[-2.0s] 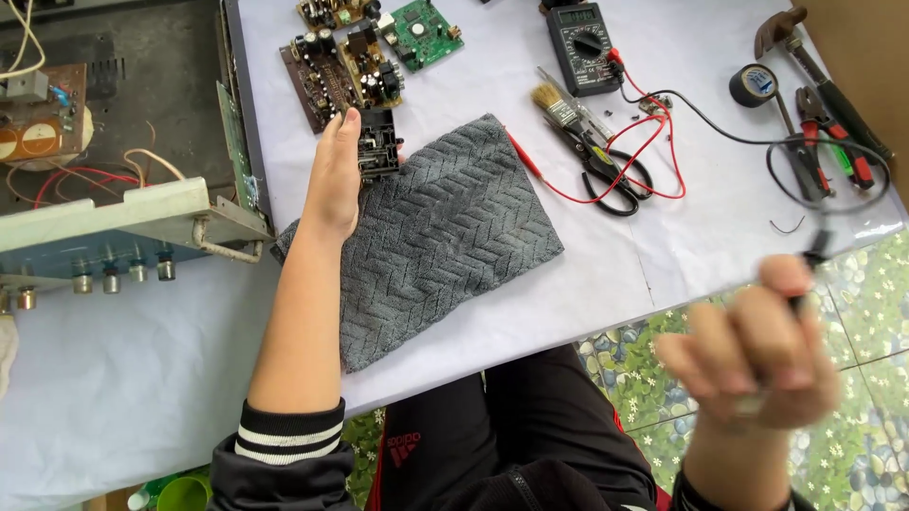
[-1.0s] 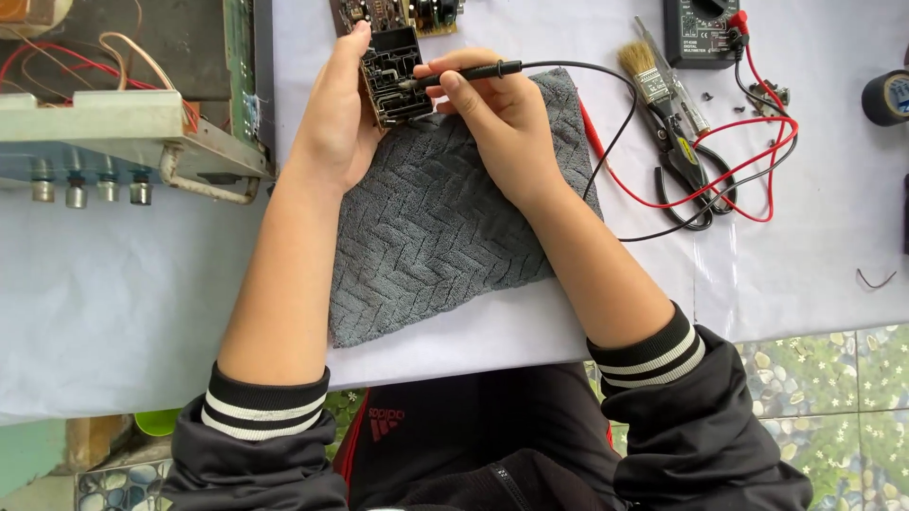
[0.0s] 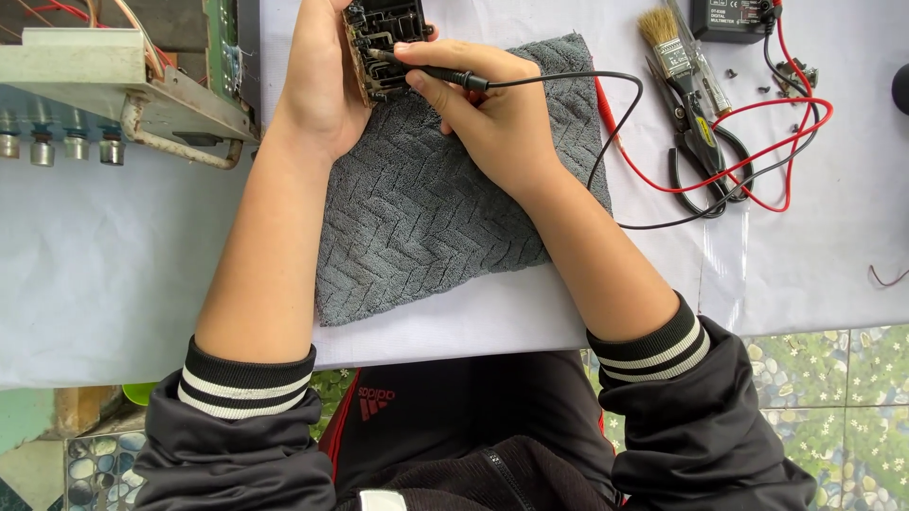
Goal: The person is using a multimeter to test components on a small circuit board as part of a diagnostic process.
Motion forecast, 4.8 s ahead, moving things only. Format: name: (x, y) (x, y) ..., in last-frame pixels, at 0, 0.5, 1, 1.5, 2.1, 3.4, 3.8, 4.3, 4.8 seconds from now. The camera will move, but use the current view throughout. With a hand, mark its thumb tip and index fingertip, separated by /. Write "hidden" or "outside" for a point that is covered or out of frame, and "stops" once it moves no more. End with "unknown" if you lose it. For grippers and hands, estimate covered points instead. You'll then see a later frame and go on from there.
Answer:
small circuit board with black RCA jack block: (386, 43) (388, 45) (400, 48) (408, 49) (422, 54) (419, 55) (418, 55) (412, 47) (402, 42)
black multimeter probe: (435, 70) (430, 69) (483, 39) (480, 49) (482, 51) (484, 49) (484, 49) (507, 40) (483, 52)
left hand: outside/(412, 15) outside/(389, 31) outside/(427, 19) outside (422, 10)/(435, 0) (419, 12)/outside (419, 14)/outside outside outside
right hand: (412, 81)/(401, 57) (414, 74)/(402, 55) (473, 28)/(453, 32) (469, 34)/(453, 42) (464, 37)/(452, 43) (472, 31)/(462, 49) (470, 33)/(461, 49) (495, 23)/(482, 38) (466, 33)/(459, 58)

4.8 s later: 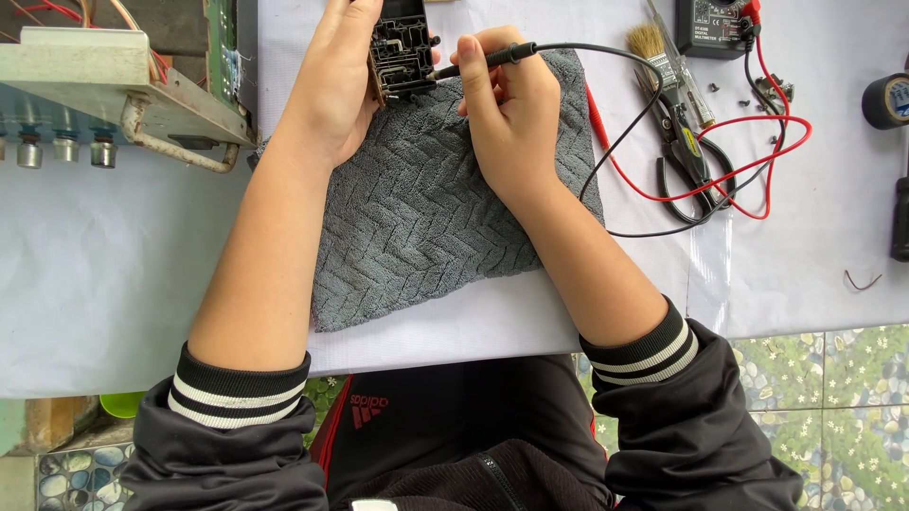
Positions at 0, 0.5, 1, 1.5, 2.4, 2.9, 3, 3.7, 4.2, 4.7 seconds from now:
black multimeter probe: (483, 61) (481, 62) (457, 75) (460, 73) (476, 70) (456, 73) (456, 73) (455, 74) (457, 73) (467, 78)
left hand: outside outside outside/(412, 5) outside/(408, 7) outside outside (403, 2)/outside (405, 4)/outside (411, 6)/outside (411, 5)/(419, 9)
right hand: (467, 43)/(459, 67) (461, 48)/(454, 67) (442, 62)/(442, 79) (440, 60)/(441, 77) (460, 55)/(457, 75) (437, 63)/(438, 81) stops

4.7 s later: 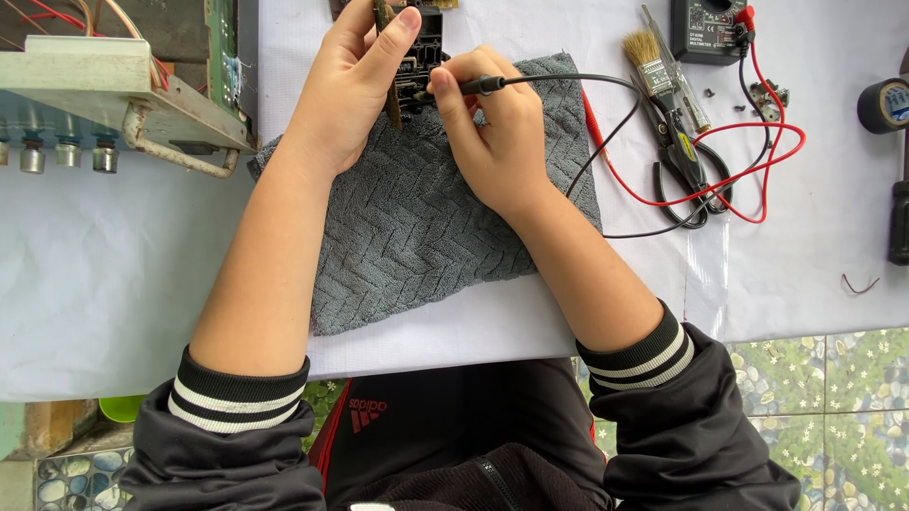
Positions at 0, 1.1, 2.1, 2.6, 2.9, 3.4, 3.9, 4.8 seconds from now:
small circuit board with black RCA jack block: (413, 64) (414, 69) (405, 73) (404, 56) (409, 56) (410, 58) (412, 57) (394, 54)
black multimeter probe: (466, 87) (444, 98) (446, 89) (498, 52) (495, 48) (494, 46) (496, 45) (515, 49)
left hand: (411, 15)/(419, 19) (411, 14)/outside (409, 16)/outside outside outside (399, 1)/outside (400, 2)/outside outside
right hand: (437, 77)/(435, 94) (423, 79)/(423, 87) (432, 62)/(422, 72) (502, 24)/(477, 50) (493, 24)/(469, 50) (489, 25)/(468, 46) (489, 26)/(469, 48) (548, 21)/(490, 49)

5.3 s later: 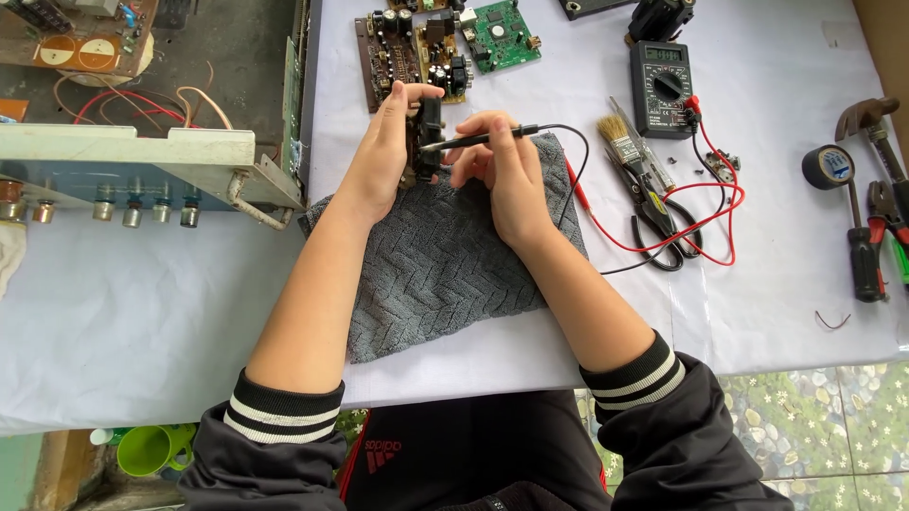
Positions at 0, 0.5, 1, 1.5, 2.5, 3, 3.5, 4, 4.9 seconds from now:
small circuit board with black RCA jack block: (422, 139) (403, 132) (400, 132) (417, 135) (392, 122) (402, 129) (402, 133) (416, 130) (422, 141)
left hand: (397, 84)/(446, 103) (373, 67)/(413, 101) (403, 88)/(407, 99) (418, 92)/(421, 102) (363, 75)/(407, 89) (377, 72)/(415, 91) (382, 76)/(415, 93) (400, 81)/(427, 100) (412, 86)/(432, 105)
right hand: (492, 123)/(456, 135) (485, 125)/(451, 138) (480, 126)/(451, 136) (487, 119)/(453, 126) (478, 130)/(446, 143) (480, 132)/(448, 145) (483, 129)/(452, 145) (486, 128)/(458, 149) (471, 132)/(461, 147)

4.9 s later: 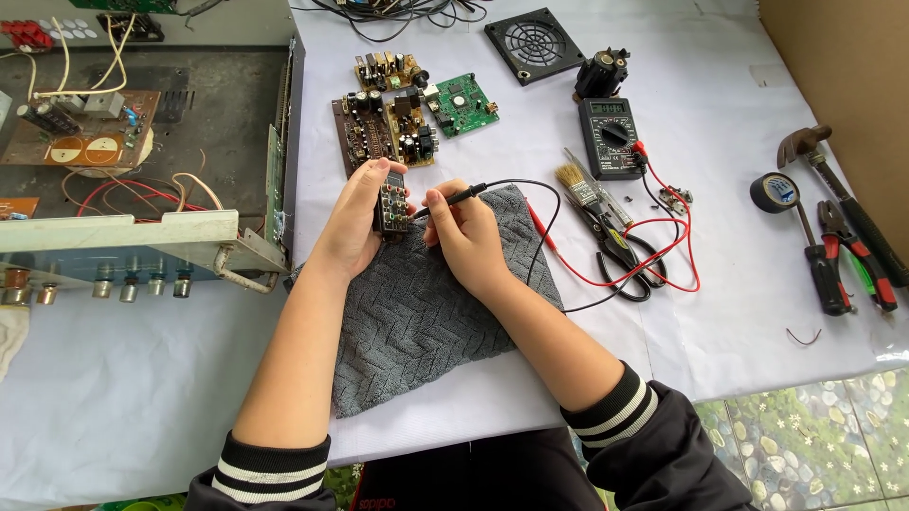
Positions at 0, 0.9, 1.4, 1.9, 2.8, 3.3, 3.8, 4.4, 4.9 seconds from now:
right hand: (435, 194)/(429, 207) (434, 193)/(428, 208) (436, 193)/(428, 208) (436, 194)/(428, 209) (435, 194)/(429, 210) (436, 194)/(428, 210) (445, 190)/(433, 205) (430, 198)/(421, 210) (420, 205)/(417, 216)

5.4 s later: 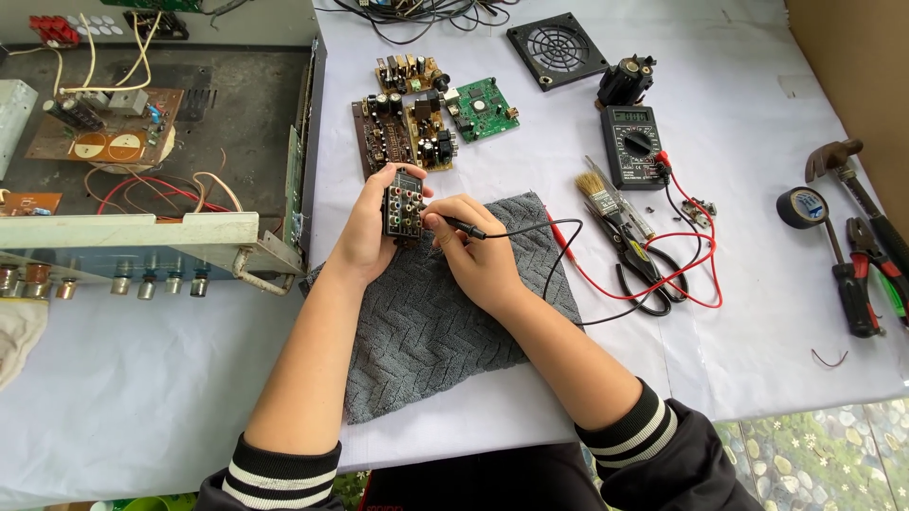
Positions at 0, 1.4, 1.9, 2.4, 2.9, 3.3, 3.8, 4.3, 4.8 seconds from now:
black multimeter probe: (454, 223) (470, 416) (477, 326) (481, 269) (484, 230) (484, 226) (470, 238) stops
left hand: (392, 167)/(424, 175) (388, 169)/(423, 179) (388, 169)/(423, 175) (389, 168)/(424, 176) (372, 148)/(397, 167) (387, 158)/(411, 170) (395, 167)/(414, 184) stops
right hand: (432, 214)/(424, 220) (460, 451)/(389, 437) unknown

